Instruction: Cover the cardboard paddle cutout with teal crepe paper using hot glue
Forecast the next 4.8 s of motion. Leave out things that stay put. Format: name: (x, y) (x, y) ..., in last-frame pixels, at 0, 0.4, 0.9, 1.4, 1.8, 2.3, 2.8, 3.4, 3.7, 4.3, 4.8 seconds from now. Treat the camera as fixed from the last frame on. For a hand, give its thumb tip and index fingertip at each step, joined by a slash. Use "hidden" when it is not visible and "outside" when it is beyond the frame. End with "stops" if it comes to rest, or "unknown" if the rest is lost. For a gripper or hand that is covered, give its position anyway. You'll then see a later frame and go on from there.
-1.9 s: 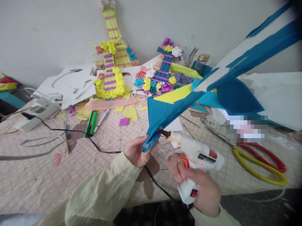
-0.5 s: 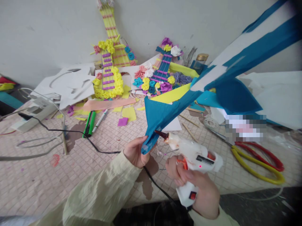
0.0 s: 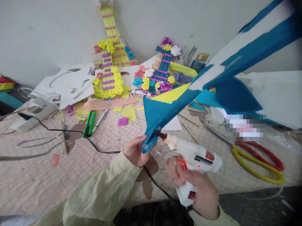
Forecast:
teal crepe-covered cardboard paddle: (204, 80) (187, 65) (76, 1) (96, 27) (165, 72) (172, 81) (170, 83) (171, 82) stops
white hot glue gun: (192, 156) (196, 153) (141, 117) (127, 124) (116, 129) stops
left hand: (148, 138)/(152, 133) (139, 130)/(144, 119) (40, 136)/(39, 112) (50, 154)/(50, 137) (125, 131)/(121, 115) (141, 120)/(138, 115) (142, 122)/(138, 118) (141, 124)/(139, 120) (142, 125)/(141, 121) (141, 124)/(137, 122) (142, 125)/(137, 116)
right hand: (182, 172)/(186, 185) (187, 170)/(186, 180) (127, 129)/(131, 134) unknown

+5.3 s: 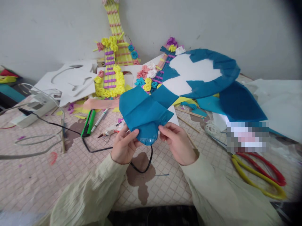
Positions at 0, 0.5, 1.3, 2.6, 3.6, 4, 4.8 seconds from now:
teal crepe-covered cardboard paddle: (176, 87) (176, 77) (169, 75) (183, 89) (169, 85) (172, 90) (169, 88)
left hand: (141, 130)/(137, 120) (144, 132)/(146, 129) (142, 133)/(146, 129) (139, 130)/(138, 119) (132, 126)/(129, 116) (133, 125)/(129, 117) (129, 124)/(126, 116)
right hand: (160, 126)/(165, 134) (154, 132)/(159, 141) (151, 136)/(164, 139) (152, 134)/(160, 134) (161, 129)/(160, 129) (172, 120)/(173, 132) (171, 120)/(172, 127)

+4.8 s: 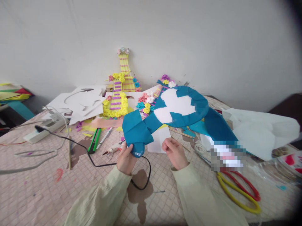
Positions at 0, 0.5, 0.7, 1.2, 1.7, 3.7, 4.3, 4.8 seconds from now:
teal crepe-covered cardboard paddle: (164, 115) (167, 116) (167, 116) (163, 132) (165, 138) (165, 138) (166, 136) (168, 107)
left hand: (133, 143)/(130, 136) (133, 143)/(131, 136) (133, 143)/(132, 136) (146, 148)/(144, 143) (150, 158)/(153, 155) (112, 223)/outside (151, 156)/(150, 161) (162, 143)/(161, 141)
right hand: (166, 141)/(167, 146) (161, 145)/(164, 145) (162, 144)/(163, 144) (163, 145)/(161, 146) (154, 154)/(153, 157) (167, 154)/(172, 163) (166, 162)/(162, 163) (169, 144)/(168, 141)

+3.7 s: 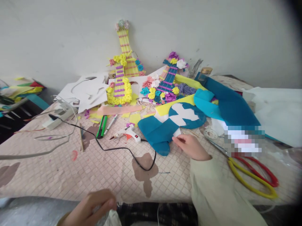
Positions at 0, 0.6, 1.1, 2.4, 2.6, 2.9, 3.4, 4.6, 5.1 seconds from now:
teal crepe-covered cardboard paddle: (171, 124) (171, 121) (174, 88) (148, 83) (148, 83) (146, 83) (148, 83) (119, 73) (107, 81)
red and yellow handled scissors: (232, 158) (232, 158) (232, 158) (232, 158) (232, 158) (232, 158) (232, 158) hidden (161, 132)
left hand: (120, 196)/(124, 205) (155, 141)/(155, 145) (166, 126)/(165, 125) (155, 130)/(153, 126) (155, 130)/(152, 127) (154, 129)/(152, 126) (155, 129)/(153, 127) (140, 122)/(135, 115) (135, 119)/(129, 115)
right hand: (172, 139)/(178, 148) (171, 147)/(167, 147) (174, 128)/(174, 125) (161, 127)/(162, 129) (162, 127)/(162, 129) (163, 126)/(163, 128) (160, 126)/(161, 128) unknown

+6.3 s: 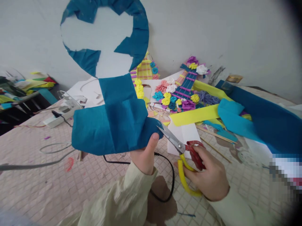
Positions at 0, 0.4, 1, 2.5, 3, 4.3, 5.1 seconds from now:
teal crepe-covered cardboard paddle: (115, 75) (110, 78) (109, 84) (164, 85) (172, 88) (173, 87) (177, 85)
red and yellow handled scissors: (184, 151) (182, 150) (180, 151) (272, 194) (272, 201) stops
left hand: (153, 134)/(145, 126) (154, 135)/(142, 127) (153, 136)/(139, 127) (174, 148)/(165, 131) (179, 151)/(165, 128) (181, 152)/(166, 129) (178, 151)/(168, 134)
right hand: (181, 160)/(187, 147) (180, 160)/(188, 147) (179, 161)/(187, 150) (277, 207)/(277, 193) (284, 194)/(272, 183) (229, 159)/(225, 158) (197, 148)/(192, 156)

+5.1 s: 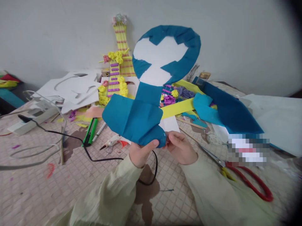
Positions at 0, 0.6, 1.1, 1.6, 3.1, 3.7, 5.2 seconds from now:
teal crepe-covered cardboard paddle: (152, 83) (172, 86) (169, 106) (181, 96) (206, 92) (191, 78) (159, 90)
left hand: (157, 140)/(149, 127) (164, 148)/(156, 130) (161, 141)/(159, 132) (158, 140)/(157, 134) (152, 142)/(155, 149) (166, 146)/(165, 134) (152, 129)/(153, 123)
right hand: (170, 135)/(168, 142) (175, 134)/(176, 144) (167, 134)/(167, 138) (171, 133)/(170, 125) (172, 145)/(170, 138) (177, 137)/(176, 146) (180, 130)/(182, 124)

